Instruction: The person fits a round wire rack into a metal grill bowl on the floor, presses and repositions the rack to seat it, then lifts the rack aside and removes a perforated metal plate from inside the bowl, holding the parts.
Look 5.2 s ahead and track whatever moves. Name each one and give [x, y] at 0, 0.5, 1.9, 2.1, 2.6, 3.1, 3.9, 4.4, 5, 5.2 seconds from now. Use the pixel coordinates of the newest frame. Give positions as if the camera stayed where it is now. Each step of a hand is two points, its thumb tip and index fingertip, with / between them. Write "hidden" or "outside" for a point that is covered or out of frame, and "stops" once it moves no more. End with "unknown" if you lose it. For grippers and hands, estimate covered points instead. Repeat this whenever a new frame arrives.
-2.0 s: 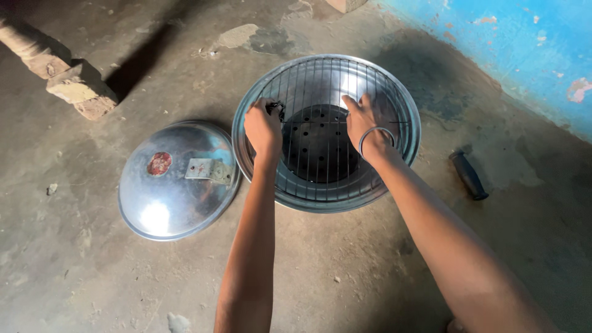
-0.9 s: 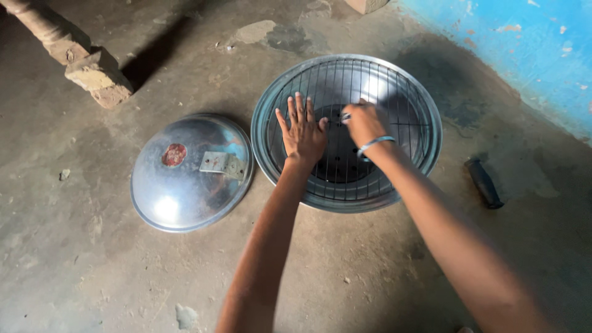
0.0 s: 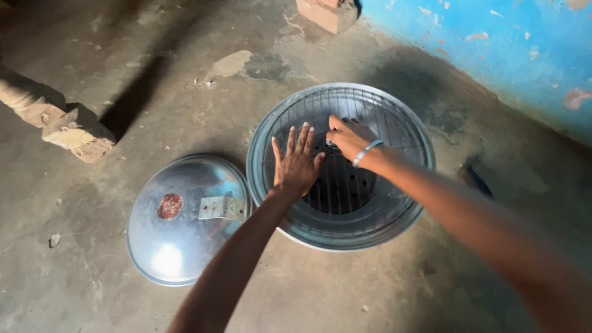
round wire rack: [340, 157] [343, 159] [330, 164] [329, 162] [329, 164] [333, 162] stops
small black-and-white cloth: [333, 142] [329, 137] [315, 150] [320, 151] [313, 142] [309, 135] [322, 141] [311, 138] [319, 136] [313, 137]
left hand: [322, 154]/[310, 129] [318, 156]/[305, 138] [283, 172]/[253, 151] [322, 152]/[293, 131] [315, 160]/[295, 139] [317, 159]/[301, 146] [318, 157]/[306, 156] stops
right hand: [340, 141]/[332, 141] [335, 135]/[324, 137] [319, 146]/[313, 144] [324, 152]/[321, 148] [317, 139]/[314, 135] [313, 132]/[313, 129] [324, 140]/[321, 141] [319, 133]/[314, 132] [326, 135]/[318, 135] [322, 132]/[312, 132]

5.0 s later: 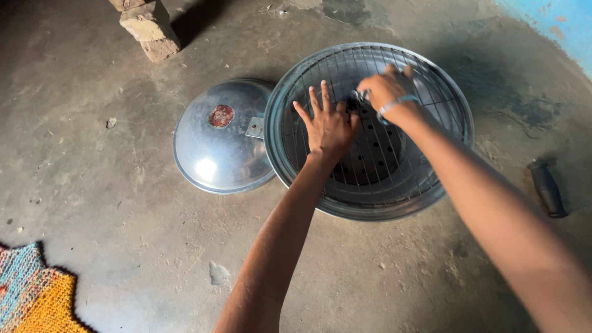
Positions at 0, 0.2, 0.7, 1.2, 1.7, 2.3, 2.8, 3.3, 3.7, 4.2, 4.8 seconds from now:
round wire rack: [368, 121] [368, 122] [368, 123] [369, 122] [367, 123] [365, 122] [367, 119] [366, 118] [366, 117] [330, 97] [361, 117]
small black-and-white cloth: [360, 96] [354, 96] [355, 95] [368, 115] [359, 107] [403, 104] [386, 108] [368, 123] [420, 104] [447, 92] [437, 87]
left hand: [354, 115]/[340, 111] [354, 114]/[340, 108] [353, 115]/[340, 111] [355, 114]/[340, 110] [354, 114]/[340, 102] [350, 112]/[342, 102] [351, 115]/[341, 106] [349, 113]/[339, 108] [349, 113]/[340, 107] [298, 86]/[295, 85] [337, 109]/[332, 109]
right hand: [368, 97]/[360, 95] [364, 93]/[355, 91] [364, 90]/[357, 89] [374, 116]/[369, 112] [362, 110]/[360, 105] [422, 98]/[410, 94] [395, 112]/[384, 103] [376, 122]/[366, 120] [424, 104]/[417, 98] [456, 79]/[445, 84] [437, 87]/[436, 80]

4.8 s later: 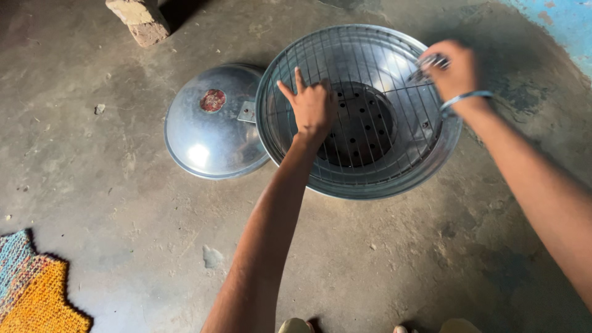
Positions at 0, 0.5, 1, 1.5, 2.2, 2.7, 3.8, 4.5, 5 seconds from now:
small black-and-white cloth: [427, 67] [372, 92] [412, 84] [407, 86] [411, 83] [423, 67] [429, 77] [440, 98] [427, 134]
left hand: [329, 90]/[325, 91] [330, 92]/[322, 90] [333, 93]/[325, 88] [360, 107]/[357, 79] [359, 105]/[358, 78] [367, 105]/[357, 77] [368, 107]/[357, 79] [364, 104]/[357, 78] [364, 106]/[353, 86]
right hand: [427, 67]/[426, 60] [372, 93]/[368, 88] [415, 86]/[414, 78] [405, 89]/[407, 83] [420, 80]/[414, 79] [427, 66]/[424, 64] [430, 77]/[437, 75] [441, 99]/[446, 95] [426, 141]/[428, 135]

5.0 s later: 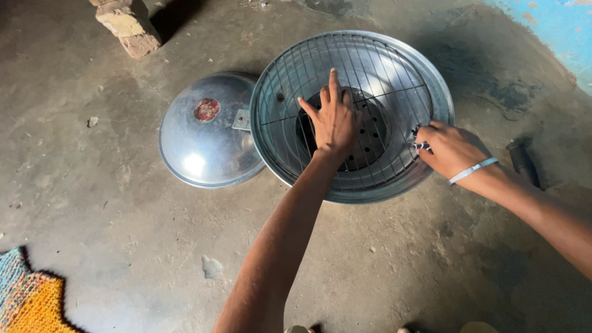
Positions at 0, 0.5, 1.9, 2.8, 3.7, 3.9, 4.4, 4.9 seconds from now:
small black-and-white cloth: [419, 141] [416, 103] [362, 183] [278, 136] [268, 77] [263, 78] [261, 106] [261, 92]
left hand: [355, 114]/[343, 94] [427, 121]/[409, 89] [340, 188]/[341, 192] [266, 135]/[272, 130] [260, 78]/[256, 70] [258, 77]/[253, 71] [255, 106]/[252, 104] [250, 86]/[250, 87]
right hand: [419, 148]/[421, 141] [416, 96]/[412, 94] [393, 113]/[384, 90] stops

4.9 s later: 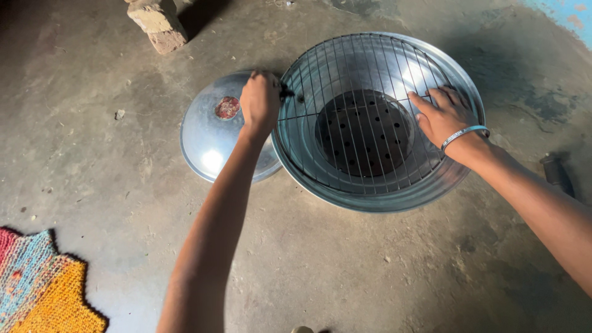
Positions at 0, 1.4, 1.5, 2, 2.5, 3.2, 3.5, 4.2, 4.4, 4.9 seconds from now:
small black-and-white cloth: [284, 92] [280, 95] [283, 94] [292, 96] [288, 94] [292, 100] [293, 103] [283, 99] [275, 96] [278, 103]
left hand: [273, 86]/[273, 87] [272, 91]/[271, 85] [276, 90]/[274, 85] [286, 89]/[284, 84] [283, 86]/[280, 83] [289, 91]/[285, 85] [289, 94]/[284, 87] [283, 93]/[276, 95] [278, 108]/[274, 97] [276, 105]/[278, 104]
right hand: [420, 119]/[412, 96] [368, 130]/[359, 111] stops

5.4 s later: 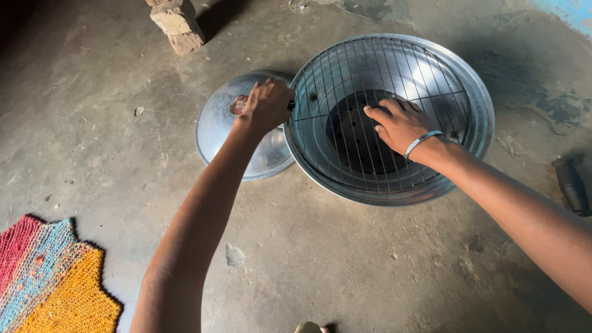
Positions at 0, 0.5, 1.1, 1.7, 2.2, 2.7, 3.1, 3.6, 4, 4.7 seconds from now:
small black-and-white cloth: [291, 105] [299, 97] [310, 87] [369, 92] [359, 111] [437, 89] [368, 113] [432, 91] stops
left hand: [284, 104]/[286, 103] [292, 100]/[295, 100] [318, 86]/[316, 82] [348, 62]/[377, 77] [362, 127]/[342, 85] [360, 125]/[341, 86] [359, 126]/[341, 86] [358, 119]/[340, 84] [354, 116]/[339, 86] [353, 115]/[340, 86]
right hand: [377, 129]/[368, 109] [378, 130]/[368, 110] [371, 125]/[363, 105] [381, 82]/[369, 74] [364, 108]/[357, 104] [444, 85]/[434, 81] [372, 110]/[363, 106] [437, 88]/[433, 80] [433, 90]/[431, 84] [429, 96]/[432, 88]

